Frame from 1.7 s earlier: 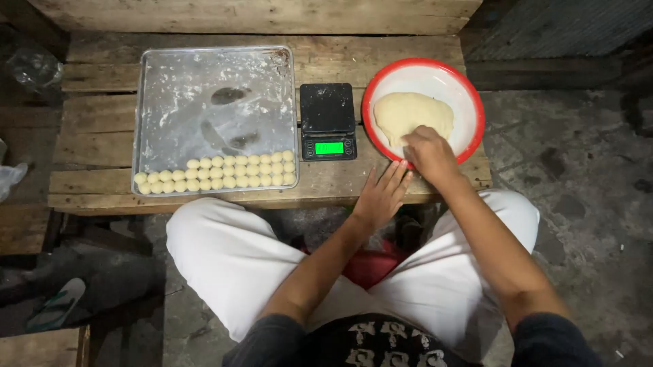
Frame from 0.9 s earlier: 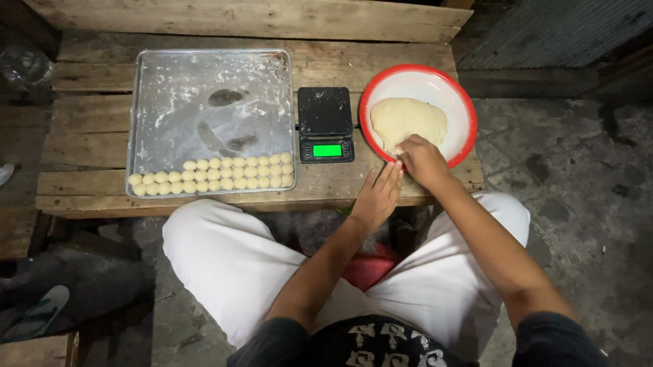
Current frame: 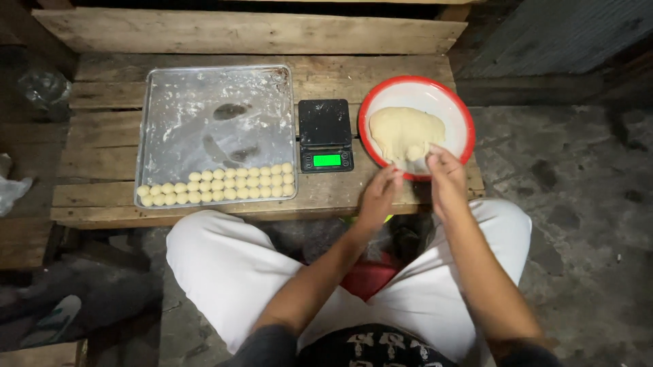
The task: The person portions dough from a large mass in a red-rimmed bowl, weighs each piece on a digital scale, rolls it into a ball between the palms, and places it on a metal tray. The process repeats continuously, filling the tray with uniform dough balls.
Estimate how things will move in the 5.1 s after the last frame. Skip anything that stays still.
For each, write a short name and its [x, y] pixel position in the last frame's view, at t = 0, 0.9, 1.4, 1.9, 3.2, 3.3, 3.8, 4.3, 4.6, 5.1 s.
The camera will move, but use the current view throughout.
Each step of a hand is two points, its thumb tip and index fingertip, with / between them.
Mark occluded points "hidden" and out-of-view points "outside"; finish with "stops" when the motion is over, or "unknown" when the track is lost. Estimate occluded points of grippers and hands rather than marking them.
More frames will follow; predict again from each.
small dough piece rolled into a ball: [414, 153] [333, 129] [328, 131] [328, 131] [328, 131] [328, 131] [328, 131] [325, 128] [329, 130] [333, 135]
left hand: [396, 181]/[394, 165] [332, 131]/[326, 122] [333, 138]/[331, 116] [372, 231]/[374, 230] [380, 250]/[380, 242] [377, 252]/[377, 243] [377, 253]/[378, 243] [382, 245]/[380, 243] stops
right hand: [431, 155]/[429, 149] [428, 166]/[450, 150] [477, 176]/[480, 163] [620, 262]/[616, 227] [400, 133]/[399, 130] [410, 125]/[411, 122] [364, 129]/[373, 97] [327, 129]/[329, 114] [340, 120]/[339, 111] [367, 113]/[364, 107]

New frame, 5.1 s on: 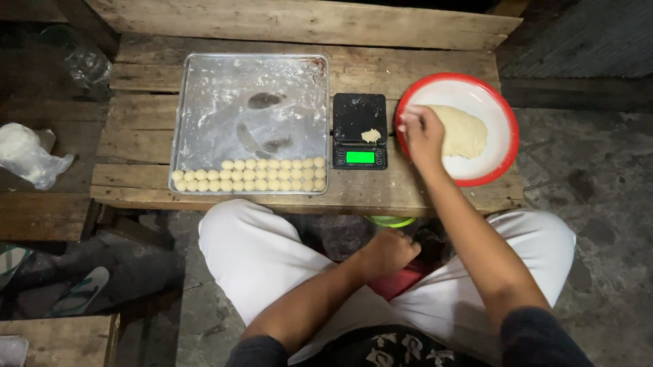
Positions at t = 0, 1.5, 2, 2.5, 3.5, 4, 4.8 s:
left hand: [410, 252]/[410, 252] [431, 241]/[444, 225] [393, 247]/[434, 225] [445, 278]/[439, 239] [404, 243]/[440, 215] [417, 264]/[441, 237] [399, 236]/[424, 227]
right hand: [410, 115]/[407, 109] [441, 263]/[451, 192] [430, 363]/[454, 285] [449, 330]/[478, 260] [436, 360]/[445, 279] outside/[436, 293] [404, 307]/[422, 239]

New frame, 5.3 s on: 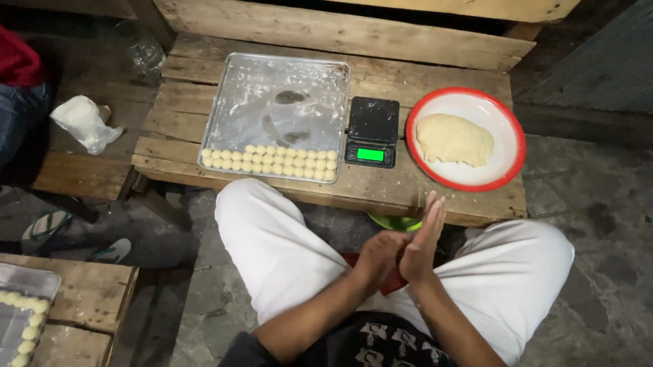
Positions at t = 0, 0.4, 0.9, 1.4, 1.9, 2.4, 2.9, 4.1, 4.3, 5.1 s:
small dough piece rolled into a ball: hidden [286, 167] [227, 139] [239, 148] stops
small irregular dough piece: hidden hidden hidden hidden hidden hidden hidden [486, 168] [487, 162] [389, 128]
left hand: [400, 240]/[404, 234] [298, 171]/[290, 156] [231, 138]/[226, 131] [238, 142]/[240, 144] [263, 144]/[257, 129] [409, 211]/[407, 206] [442, 223]/[453, 192] [441, 214]/[458, 186] [442, 212]/[451, 182] [395, 133]/[393, 127]
right hand: [408, 250]/[440, 203] [437, 241]/[453, 201] [426, 230]/[435, 197] [420, 227]/[428, 197] [406, 221]/[424, 194] [456, 173]/[458, 157] [435, 152]/[441, 153] [485, 177]/[481, 166] [483, 166]/[485, 160] [475, 168]/[497, 149]

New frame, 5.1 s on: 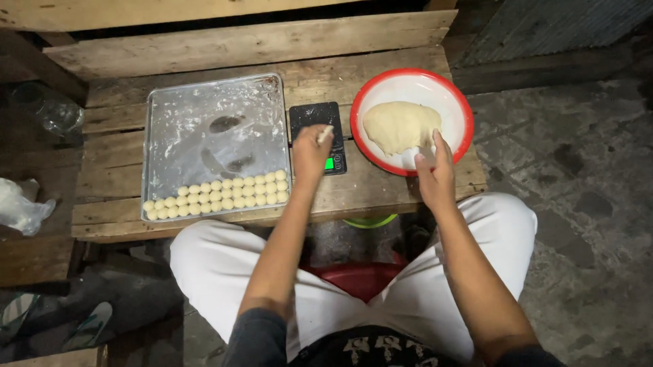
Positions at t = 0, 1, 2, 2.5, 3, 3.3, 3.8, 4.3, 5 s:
left hand: [333, 138]/[329, 132] [316, 131]/[310, 135] [359, 253]/[353, 255] [358, 257]/[357, 255] [357, 252]/[354, 250] [357, 250]/[353, 252] [357, 250]/[352, 253] stops
right hand: [418, 157]/[435, 132] [408, 162]/[420, 140] [397, 171]/[396, 158] [392, 164]/[389, 160] [385, 149]/[386, 148] [394, 143]/[395, 143] [396, 140]/[400, 140] [345, 136]/[341, 126] [320, 133]/[322, 128]

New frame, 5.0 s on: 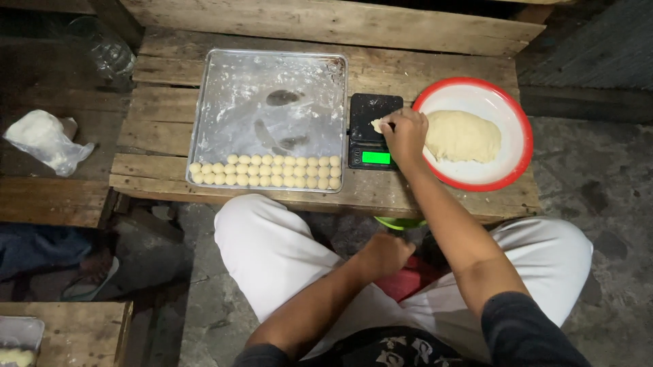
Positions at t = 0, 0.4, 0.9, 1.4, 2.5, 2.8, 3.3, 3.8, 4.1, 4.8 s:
left hand: [404, 255]/[400, 256] [406, 258]/[402, 255] [405, 257]/[401, 256] [408, 261]/[402, 256] [365, 189]/[359, 192] [379, 199]/[373, 199] [400, 219]/[396, 219] [408, 235]/[401, 236] [407, 240]/[402, 237] [405, 245]/[403, 240]
right hand: [381, 125]/[385, 121] [386, 128]/[386, 123] [380, 124]/[391, 120] [429, 179]/[436, 170] [485, 181]/[492, 172] [478, 176]/[479, 170] [452, 156]/[455, 155] [467, 137]/[467, 136] [392, 126]/[390, 124] [443, 133]/[443, 129]

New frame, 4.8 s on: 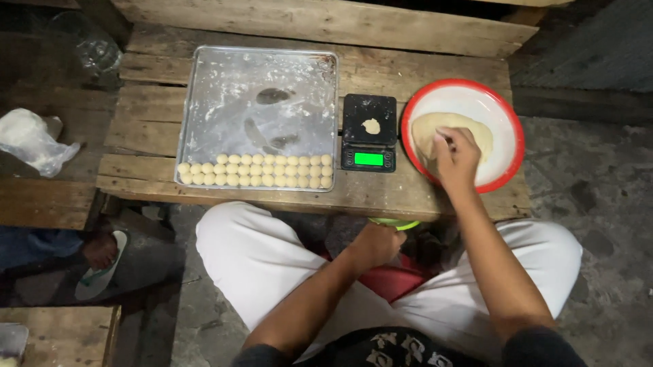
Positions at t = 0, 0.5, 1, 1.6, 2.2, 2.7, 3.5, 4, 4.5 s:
right hand: [436, 137]/[435, 132] [459, 195]/[465, 179] [456, 196]/[463, 184] [439, 165]/[434, 156] [428, 151]/[432, 151] [436, 149]/[437, 146] [418, 127]/[415, 129] [374, 125]/[379, 122] [454, 98]/[470, 84]

